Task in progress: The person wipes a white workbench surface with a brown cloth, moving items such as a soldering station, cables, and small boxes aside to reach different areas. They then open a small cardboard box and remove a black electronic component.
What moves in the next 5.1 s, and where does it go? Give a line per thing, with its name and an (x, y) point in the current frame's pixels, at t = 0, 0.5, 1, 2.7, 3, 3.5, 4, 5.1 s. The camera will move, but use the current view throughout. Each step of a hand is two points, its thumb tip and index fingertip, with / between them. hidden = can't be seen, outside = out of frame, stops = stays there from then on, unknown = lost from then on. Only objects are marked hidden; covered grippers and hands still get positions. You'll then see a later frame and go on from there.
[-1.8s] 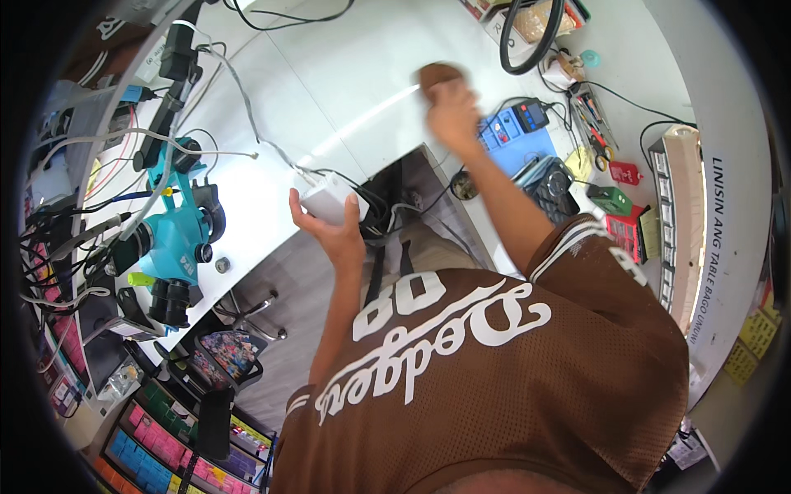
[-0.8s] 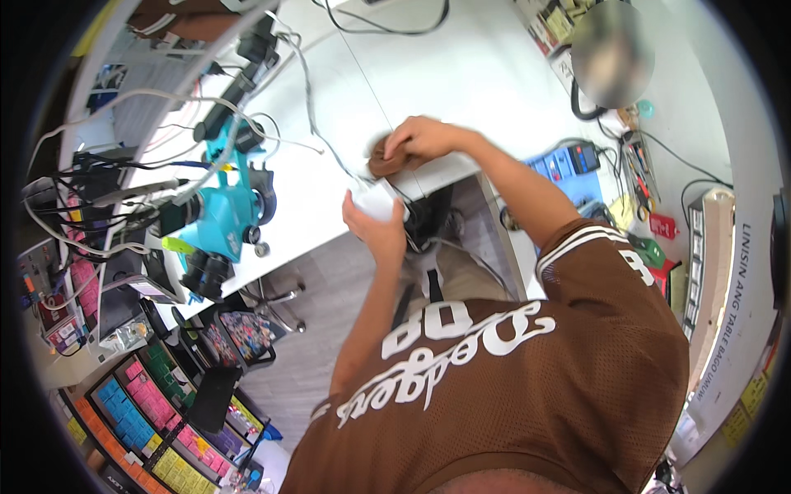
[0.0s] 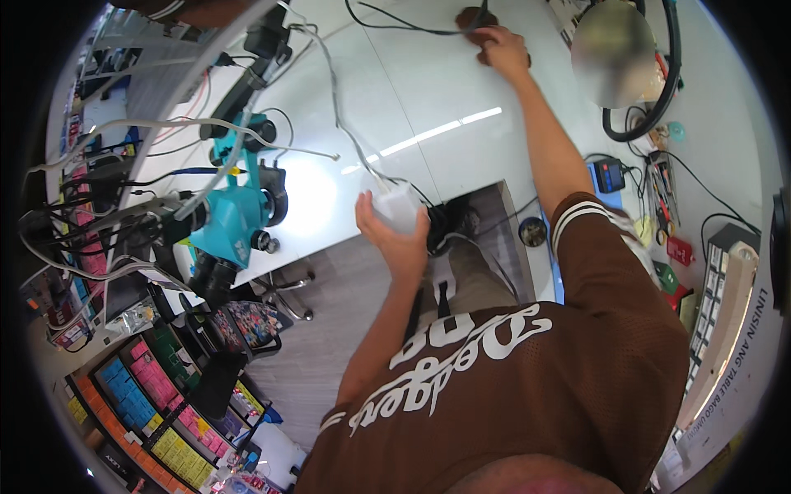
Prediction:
brown cloth: (480, 27) (551, 211) (381, 327) hidden (359, 224) (360, 349) (381, 332) (543, 331)
white charging hub: (398, 207) (399, 155) (395, 176) stops
thin metal tool: hidden hidden hidden (450, 230) (450, 288) (489, 350) (606, 349) hidden
left hand: (421, 212)/(366, 196) (421, 165)/(367, 142) (384, 314)/(380, 286) unknown
right hand: (460, 70)/(441, 62) (561, 180)/(545, 153) (402, 326)/(402, 309) (448, 240)/(452, 241) (439, 304)/(444, 306) (488, 355)/(494, 355) (592, 348)/(592, 338) (560, 338)/(557, 322)

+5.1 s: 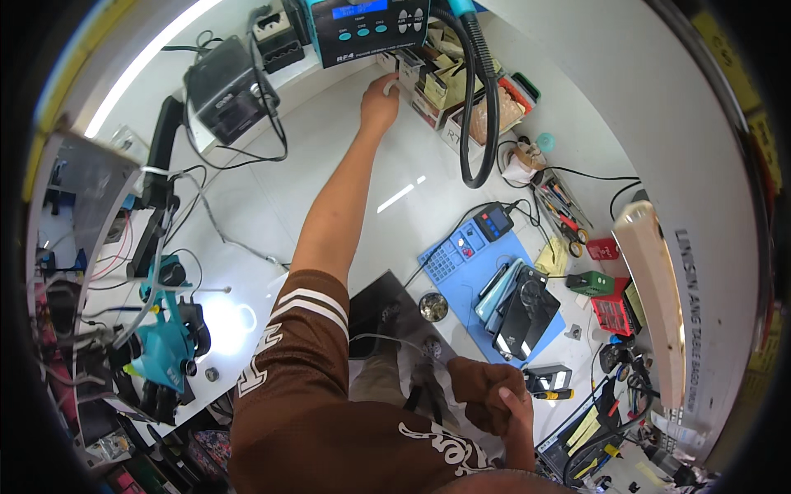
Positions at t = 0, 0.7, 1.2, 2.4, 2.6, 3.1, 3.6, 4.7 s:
brown cloth: (484, 390) (474, 388) (479, 389) (440, 303) (440, 240) (376, 107) (432, 90) (429, 214)
white cardboard box of phones and slips: (391, 64) (418, 64) (397, 80) (302, 192) (299, 195) (297, 191) (314, 187) (304, 186)
left hand: (392, 87)/(393, 78) (412, 69)/(396, 55) (386, 78)/(374, 72) (282, 227)/(272, 212) (287, 225)/(275, 204) (302, 224)/(280, 198) (295, 244)/(290, 223) (294, 222)/(277, 205)
right hand: (503, 391)/(498, 376) (495, 378)/(493, 367) (500, 387)/(498, 373) (476, 292)/(460, 283) (483, 225)/(463, 212) (380, 88)/(391, 81) (386, 77)/(395, 69) (463, 218)/(440, 178)

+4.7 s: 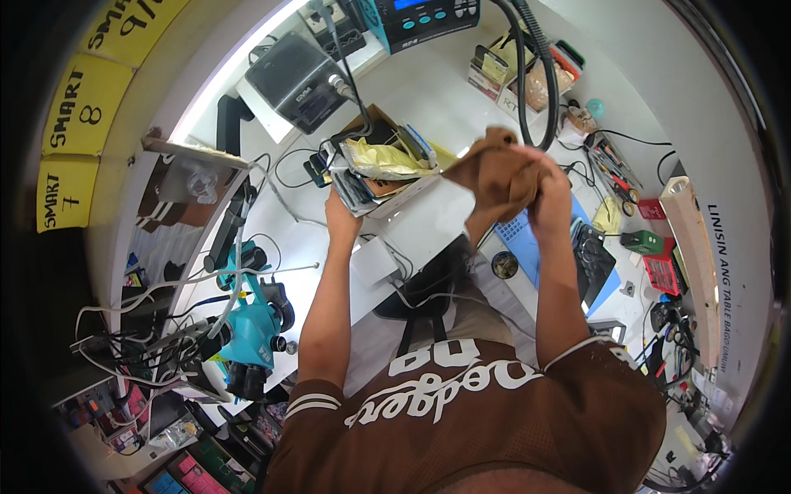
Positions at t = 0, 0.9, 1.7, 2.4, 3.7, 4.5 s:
brown cloth: (497, 180) (475, 262) (486, 246) (489, 244) (479, 180) (479, 180)
white cardboard box of phones and slips: (377, 163) (428, 77) (433, 75) (441, 68) (396, 94) (407, 87)
yellow paper slip: (445, 157) (445, 157) (445, 157) (445, 157) (445, 157) (470, 102)
left hand: (365, 196)/(347, 182) (399, 78)/(389, 76) (407, 83)/(397, 80) (413, 68)/(418, 65) (402, 124)/(370, 109) (415, 114)/(383, 98)
right hand: (532, 186)/(509, 150) (492, 292)/(466, 271) (494, 275)/(476, 253) (498, 271)/(480, 251) (458, 93)/(455, 102) (482, 123)/(482, 122)

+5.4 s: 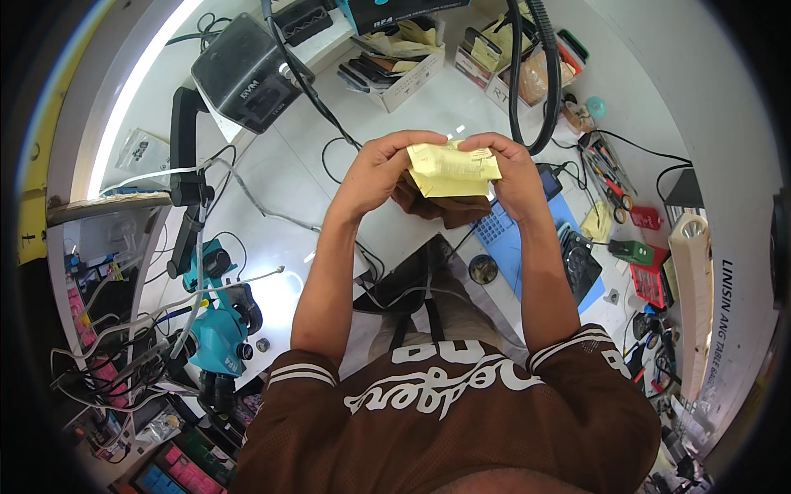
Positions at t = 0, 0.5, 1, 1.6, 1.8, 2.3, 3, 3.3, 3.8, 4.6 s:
white cardboard box of phones and slips: (393, 69) (393, 69) (393, 69) (393, 69) (393, 69) (393, 69) (393, 69) (384, 71) (412, 43) (451, 24)
yellow paper slip: (452, 168) (439, 187) (438, 164) (437, 179) (447, 168) (407, 36) hidden hidden hidden hidden
left hand: (422, 148)/(437, 148) (438, 168)/(433, 176) (428, 164)/(437, 169) (432, 168)/(432, 179) (424, 169)/(420, 179) (425, 152)/(424, 147) (407, 119)/(378, 102) (397, 102)/(347, 82) (408, 72)/(392, 51) (452, 42)/(438, 14)
right hand: (475, 146)/(462, 145) (462, 176)/(448, 166) (466, 158)/(453, 150) (458, 152)/(442, 155) (458, 154)/(452, 151) (421, 35)/(415, 26) (399, 17)/(398, 6) (406, 38)/(417, 40) (413, 56)/(432, 58) (465, 219)/(466, 186)

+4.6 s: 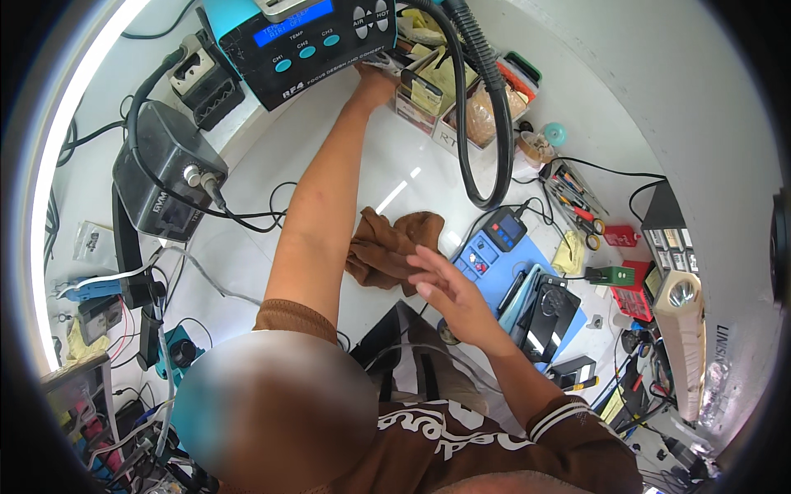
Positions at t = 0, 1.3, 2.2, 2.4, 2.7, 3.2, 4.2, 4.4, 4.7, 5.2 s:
brown cloth: (391, 248) (391, 248) (391, 248) (391, 248) (391, 248) (391, 248) (429, 132) (468, 85) (379, 187) (434, 114)
white cardboard box of phones and slips: (386, 67) (406, 58) stops
cardboard box of bubble-wrapped and red parts: (467, 99) (474, 104) (457, 108) (449, 119) (422, 133) (366, 150) (303, 153) (303, 153) (303, 153) (313, 150)
black hot-air hose: (488, 148) (542, 162) (541, 150) (542, 154) (565, 180) (557, 139) (487, 111) stops
left hand: (393, 82)/(376, 53) (444, 113)/(425, 110) (443, 113)/(438, 112) (428, 129)/(425, 125) (407, 139)/(398, 132) (348, 162)/(341, 158) (429, 172)/(423, 162) (424, 211)/(420, 203) (363, 232)/(363, 224) (290, 171)/(277, 155)
right hand: (422, 289)/(420, 250) (514, 172)/(517, 169) (533, 170)/(533, 166) (541, 172)/(539, 170) (560, 167)/(553, 170) (553, 166)/(555, 161) (451, 130)/(452, 107) (460, 94)/(468, 71) (393, 191)/(371, 179) (426, 136)/(417, 121)

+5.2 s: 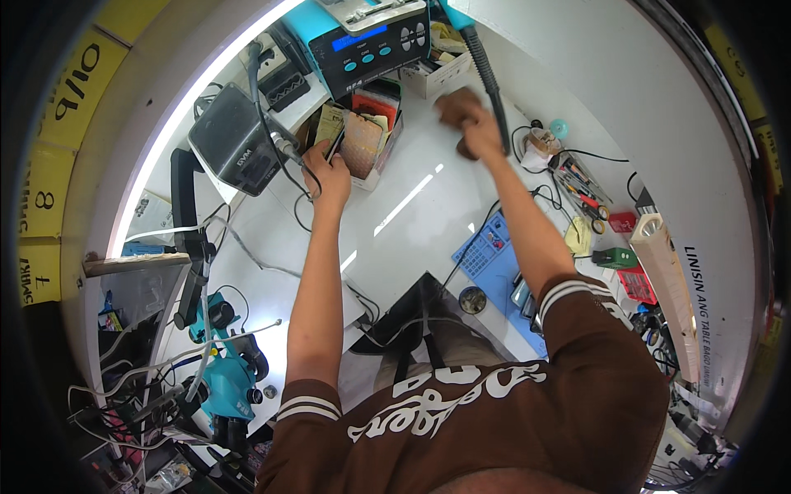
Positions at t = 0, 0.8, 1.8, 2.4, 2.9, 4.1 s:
brown cloth: (460, 114) (385, 233) (418, 216) stops
left hand: (336, 155)/(324, 142) (337, 156)/(325, 148) (428, 312)/(425, 303) (423, 322)/(420, 311) (432, 333)/(426, 316) (424, 339)/(420, 327)
right hand: (453, 133)/(445, 120) (393, 248)/(377, 233) (518, 99)/(518, 98) (516, 108)/(519, 105) (516, 101)/(512, 89) (535, 109)/(532, 106)

